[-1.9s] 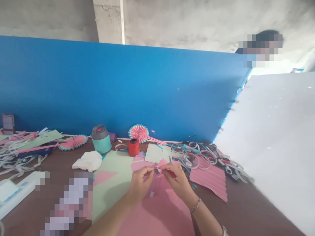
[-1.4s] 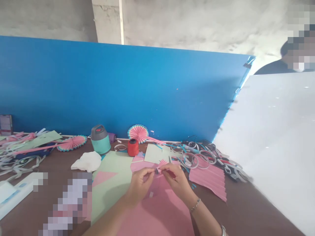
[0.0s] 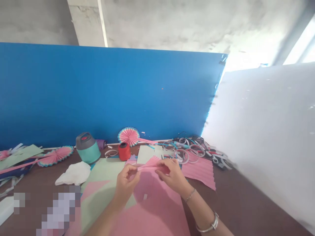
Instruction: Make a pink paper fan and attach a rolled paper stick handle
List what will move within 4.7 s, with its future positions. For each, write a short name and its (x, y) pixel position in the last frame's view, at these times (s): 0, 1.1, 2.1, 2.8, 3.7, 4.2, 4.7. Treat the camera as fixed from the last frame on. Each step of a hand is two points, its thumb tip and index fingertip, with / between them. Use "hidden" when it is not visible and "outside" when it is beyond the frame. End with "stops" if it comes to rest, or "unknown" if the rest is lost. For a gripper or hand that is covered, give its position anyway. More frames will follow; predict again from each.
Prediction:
pink pleated paper with blue edges: (152, 166) (149, 164) (145, 166) (143, 160) (142, 171) (141, 169) (140, 168)
left hand: (140, 171)/(137, 174) (132, 168)/(128, 170) (130, 165)/(127, 168) (133, 166)/(137, 161) (143, 169)/(146, 161) (143, 169)/(144, 166) (145, 169)/(145, 166)
right hand: (157, 170)/(157, 167) (160, 163)/(160, 162) (161, 166)/(160, 152) (165, 166)/(163, 161) (149, 180)/(147, 177) (148, 176)/(148, 178) (150, 175)/(144, 173)

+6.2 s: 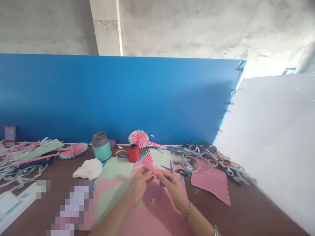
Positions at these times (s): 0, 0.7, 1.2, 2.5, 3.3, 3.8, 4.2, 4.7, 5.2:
pink pleated paper with blue edges: (150, 165) (151, 170) (153, 171) (152, 172) (151, 171) (149, 171) (148, 170) (147, 170) (134, 169)
left hand: (152, 171)/(154, 166) (152, 170)/(154, 167) (154, 172)/(154, 169) (155, 173)/(155, 169) (156, 173)/(155, 172) (156, 178)/(156, 175) (156, 178)/(155, 179) (153, 178)/(155, 180) (134, 168)/(134, 170)
right hand: (158, 174)/(153, 174) (158, 177)/(154, 180) (161, 187)/(156, 170) (159, 189)/(151, 176) (160, 188)/(152, 179) (158, 185)/(150, 178) (160, 183)/(157, 183) (157, 182)/(156, 184) (157, 191)/(153, 183)

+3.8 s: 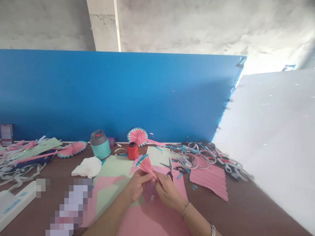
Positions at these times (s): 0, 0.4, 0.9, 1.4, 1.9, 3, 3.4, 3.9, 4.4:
pink pleated paper with blue edges: (148, 168) (147, 168) (146, 168) (133, 167) (134, 164) (136, 168) (134, 164) (137, 166) (141, 167)
red thread spool: (133, 151) (133, 151) (133, 151) (133, 151) hidden (146, 144) (161, 154) stops
left hand: (155, 175)/(155, 173) (155, 175)/(154, 176) (153, 175)/(154, 177) (133, 166)/(133, 168) (134, 163)/(135, 166) (135, 167)/(137, 166) (135, 164)/(135, 165) (137, 164)/(138, 166) (141, 165)/(142, 166)
right hand: (157, 182)/(149, 176) (159, 180)/(156, 180) (156, 179)/(155, 181) (156, 188)/(152, 180) (161, 176)/(157, 176) (157, 145)/(160, 145) (163, 154)/(163, 151) (152, 168)/(143, 155) (155, 155)/(152, 157)

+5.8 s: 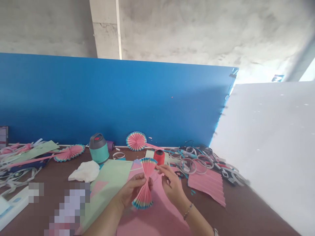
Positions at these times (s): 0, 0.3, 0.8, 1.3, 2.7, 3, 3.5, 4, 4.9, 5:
pink pleated paper with blue edges: (147, 180) (145, 177) (145, 179) (145, 175) (139, 168) (141, 168) (143, 171) (153, 187) (141, 168) (141, 168)
left hand: (148, 180)/(150, 182) (145, 176)/(145, 180) (148, 178)/(147, 181) (138, 179)/(146, 179) (140, 169)/(140, 170) (139, 170)/(140, 171) (138, 172)/(143, 173) (149, 185)/(155, 191) (138, 171)/(140, 172) (137, 172)/(141, 173)
right hand: (163, 178)/(155, 169) (162, 176)/(160, 178) (160, 181)/(158, 184) (160, 177)/(157, 182) (159, 179)/(157, 184) (157, 180)/(156, 184) (158, 179)/(156, 185) (160, 173)/(160, 178) (156, 180)/(154, 185) (157, 179)/(153, 184)

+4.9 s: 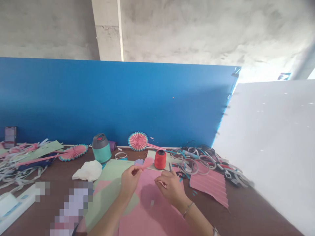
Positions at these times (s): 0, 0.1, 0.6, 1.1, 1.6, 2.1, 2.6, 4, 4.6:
pink pleated paper with blue edges: (143, 168) (143, 168) (157, 193) (146, 169) (147, 170) (154, 183) (154, 188) (147, 170) (152, 176)
left hand: (140, 171)/(142, 172) (139, 172)/(143, 173) (151, 191)/(157, 196) (148, 169)/(148, 167) (143, 173)/(147, 173) (148, 182)/(156, 183) (156, 187)/(157, 188) (146, 171)/(145, 169) (154, 176)/(153, 175)
right hand: (157, 180)/(156, 185) (158, 180)/(155, 184) (160, 175)/(160, 179) (158, 178)/(157, 183) (157, 177)/(156, 182) (158, 174)/(156, 179) (161, 174)/(158, 178) (150, 184)/(149, 168) (156, 178)/(154, 182)

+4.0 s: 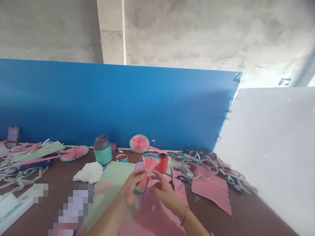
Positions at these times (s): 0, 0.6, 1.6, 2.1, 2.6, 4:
pink pleated paper with blue edges: (148, 173) (153, 179) (147, 173) (146, 172) (155, 179) (145, 171)
left hand: (147, 173)/(146, 172) (155, 179)/(154, 178) (149, 173)/(148, 170) (142, 175)/(146, 176) (145, 182)/(154, 181) (140, 174)/(144, 170)
right hand: (151, 187)/(150, 171) (157, 181)/(154, 185) (159, 176)/(160, 185) (158, 186)/(154, 191) (162, 178)/(160, 182) (161, 181)/(157, 186)

